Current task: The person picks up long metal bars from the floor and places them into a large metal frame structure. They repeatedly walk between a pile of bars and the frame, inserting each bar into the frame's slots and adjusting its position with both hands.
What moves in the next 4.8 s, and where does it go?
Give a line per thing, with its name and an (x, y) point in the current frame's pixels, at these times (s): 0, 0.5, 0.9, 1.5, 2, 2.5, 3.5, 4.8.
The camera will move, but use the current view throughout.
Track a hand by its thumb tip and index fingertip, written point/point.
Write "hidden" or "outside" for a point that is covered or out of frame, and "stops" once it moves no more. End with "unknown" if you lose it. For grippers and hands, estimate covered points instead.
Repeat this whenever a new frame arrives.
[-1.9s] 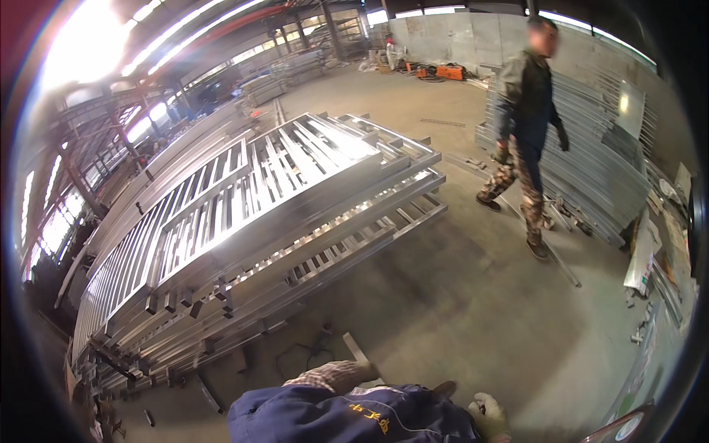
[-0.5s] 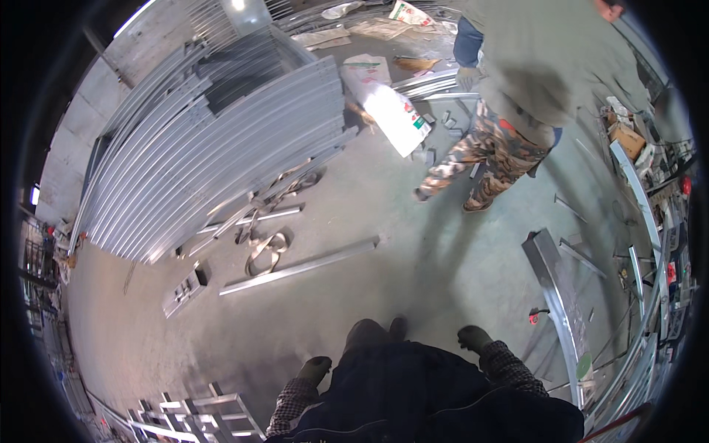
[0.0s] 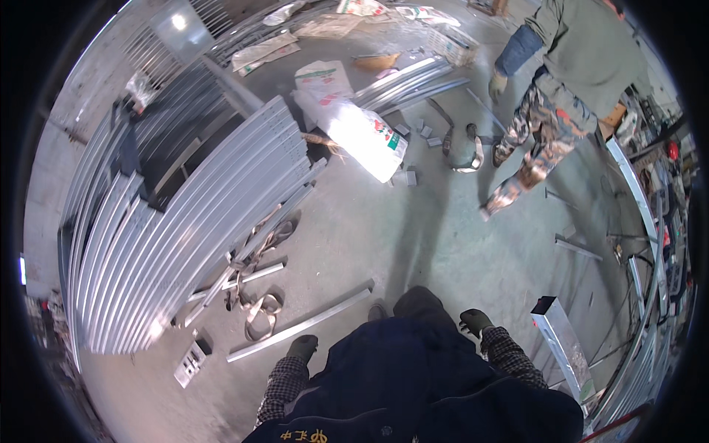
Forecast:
straw hand broom: (321, 142) (321, 142) (321, 142) (321, 129) (320, 130) (323, 132) (290, 198) (290, 198)
bundle of metal bars: (419, 94) (419, 94) (419, 94) (419, 94) (419, 94) (419, 94) (394, 102) (397, 101)
left hand: (316, 338)/(316, 340) (309, 247)/(310, 253) (315, 148)/(314, 151) (306, 103)/(306, 108) (295, 106)/(294, 113) (313, 105)/(311, 112) (368, 129)/(360, 122) (372, 129)/(365, 130)
right hand: (460, 315)/(458, 318) (449, 233)/(447, 241) (434, 159)/(434, 166) (416, 135)/(416, 139) (398, 114)/(400, 120) (402, 120)/(403, 128) (364, 104)/(364, 106) (368, 103)/(369, 107)

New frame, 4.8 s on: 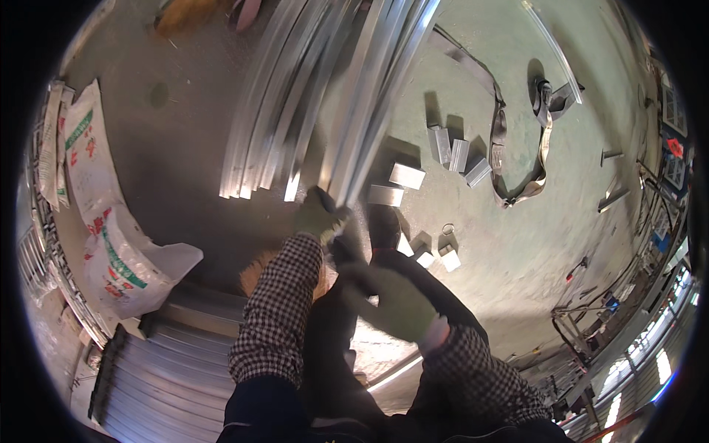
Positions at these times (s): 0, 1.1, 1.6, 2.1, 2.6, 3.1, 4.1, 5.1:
bundle of metal bars: (374, 89) hidden hidden outside (509, 423) (485, 358) (511, 440) (523, 415)
left hand: (349, 211)/(324, 200) outside/(306, 439) unknown
right hand: (351, 293)/(349, 269) (373, 336)/(290, 322) unknown

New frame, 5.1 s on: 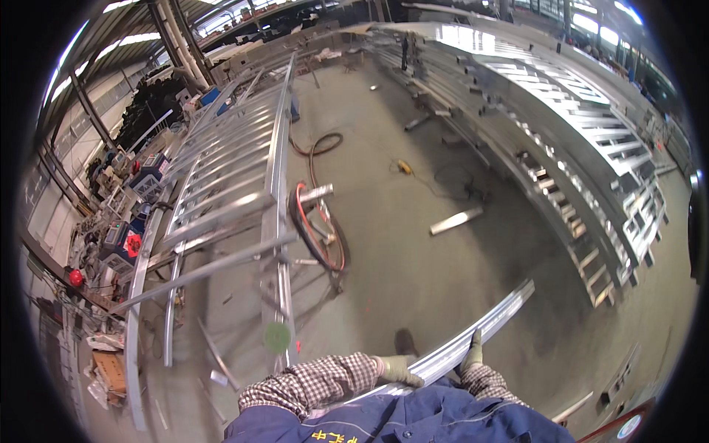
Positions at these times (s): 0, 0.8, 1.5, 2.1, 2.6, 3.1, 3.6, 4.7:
bundle of metal bars: (449, 354) (410, 168) (363, 114) (330, 87) (310, 72) (289, 66) (268, 76) (248, 96)
left hand: (423, 387)/(419, 368) (397, 180)/(393, 188) (356, 117)/(358, 126) (329, 90)/(325, 98) (310, 75)/(305, 81) (299, 68)/(291, 77) (285, 74)/(279, 82) (275, 78)/(274, 86)
right hand: (478, 329)/(459, 333) (433, 169)/(422, 182) (388, 117)/(381, 129) (343, 83)/(340, 93) (316, 66)/(313, 74) (289, 65)/(286, 72) (267, 77)/(265, 83) (236, 106)/(237, 112)

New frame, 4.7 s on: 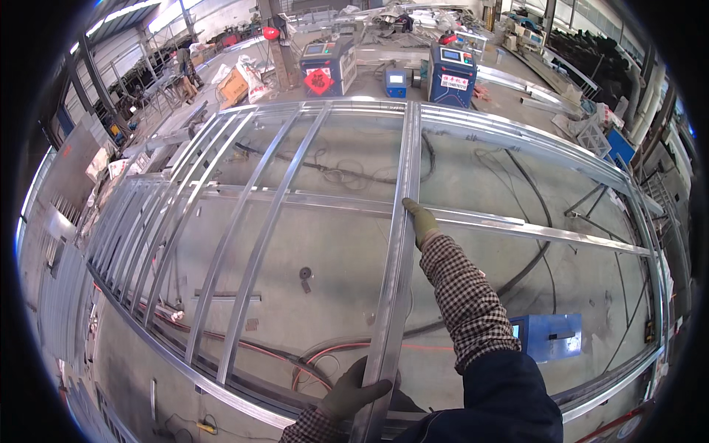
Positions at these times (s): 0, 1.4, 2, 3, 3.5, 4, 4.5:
bundle of metal bars: (400, 244) (389, 247) (414, 249) stops
square metal bar: hidden (373, 243) (378, 246) (344, 250) (317, 252) (311, 258) (339, 279)
left hand: (393, 384)/(386, 362) (367, 359)/(376, 357) (384, 356)/(395, 354) (334, 369)/(338, 350) (314, 398)/(296, 363) (310, 394)/(291, 360) (246, 384)/(237, 372)
right hand: (405, 198)/(402, 207) (363, 289)/(380, 261) (360, 299)/(381, 273) (327, 286)/(336, 278) (305, 280)/(322, 270) (299, 304)/(312, 297) (329, 332)/(336, 333)

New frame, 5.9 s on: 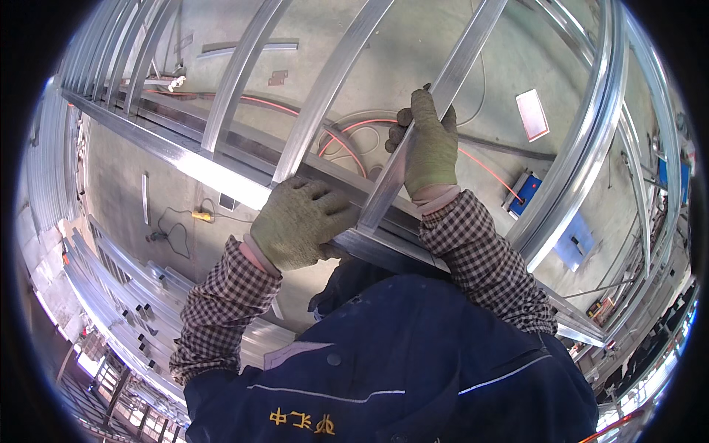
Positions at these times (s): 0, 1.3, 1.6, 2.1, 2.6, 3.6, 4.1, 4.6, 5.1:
bundle of metal bars: (582, 138) (606, 130) (595, 116) (597, 131) (614, 150) (612, 139) stops
square metal bar: (443, 94) outside stops
square metal bar: hidden hidden (582, 97) (578, 102) (592, 105) (565, 74) (565, 74) (565, 77) (563, 70)
left hand: (337, 252)/(351, 215) (438, 242)/(438, 181) (495, 214)/(483, 192) (484, 206)/(486, 196) (480, 183)/(506, 229) (485, 224)/(475, 206) (488, 222)/(477, 200) (493, 223)/(481, 208) (489, 220)/(475, 195)
right hand: (418, 91)/(423, 96) (556, 169)/(584, 169) (533, 173)/(540, 162) (539, 180)/(540, 162) (572, 175)/(592, 168) (521, 111)/(509, 106) stops

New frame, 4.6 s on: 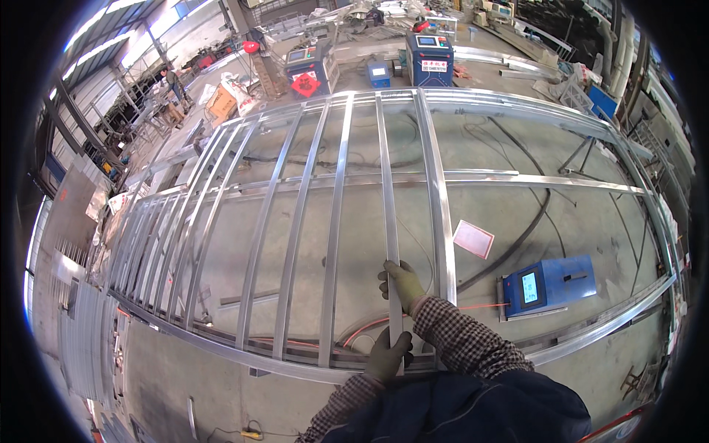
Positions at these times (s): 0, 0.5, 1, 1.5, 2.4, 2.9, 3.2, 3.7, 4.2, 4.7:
bundle of metal bars: (439, 213) (439, 213) (439, 213) (439, 213) (439, 213) (439, 213) (439, 213) (439, 233) hidden hidden
square metal bar: (391, 221) (388, 219) (393, 257) (399, 276) (388, 282) (388, 281) (380, 225) stops
square metal bar: hidden hidden hidden hidden hidden hidden hidden (442, 233) (443, 233) (463, 233)
left hand: (408, 331)/(405, 330) (406, 332)/(401, 326) (389, 353)/(375, 334) (377, 395)/(373, 368) (370, 387)/(376, 374) (374, 392)/(373, 371) (379, 388)/(372, 359) (430, 337)/(424, 327) (414, 335)/(417, 329) (401, 319)/(423, 325)
right hand: (386, 262)/(384, 264) (384, 262)/(383, 264) (384, 291)/(388, 291) (388, 290)/(396, 292) (375, 292)/(381, 293) (372, 293)/(384, 292) (416, 297)/(441, 266) (436, 303)/(438, 293) (443, 304)/(432, 313) (462, 301)/(455, 311)

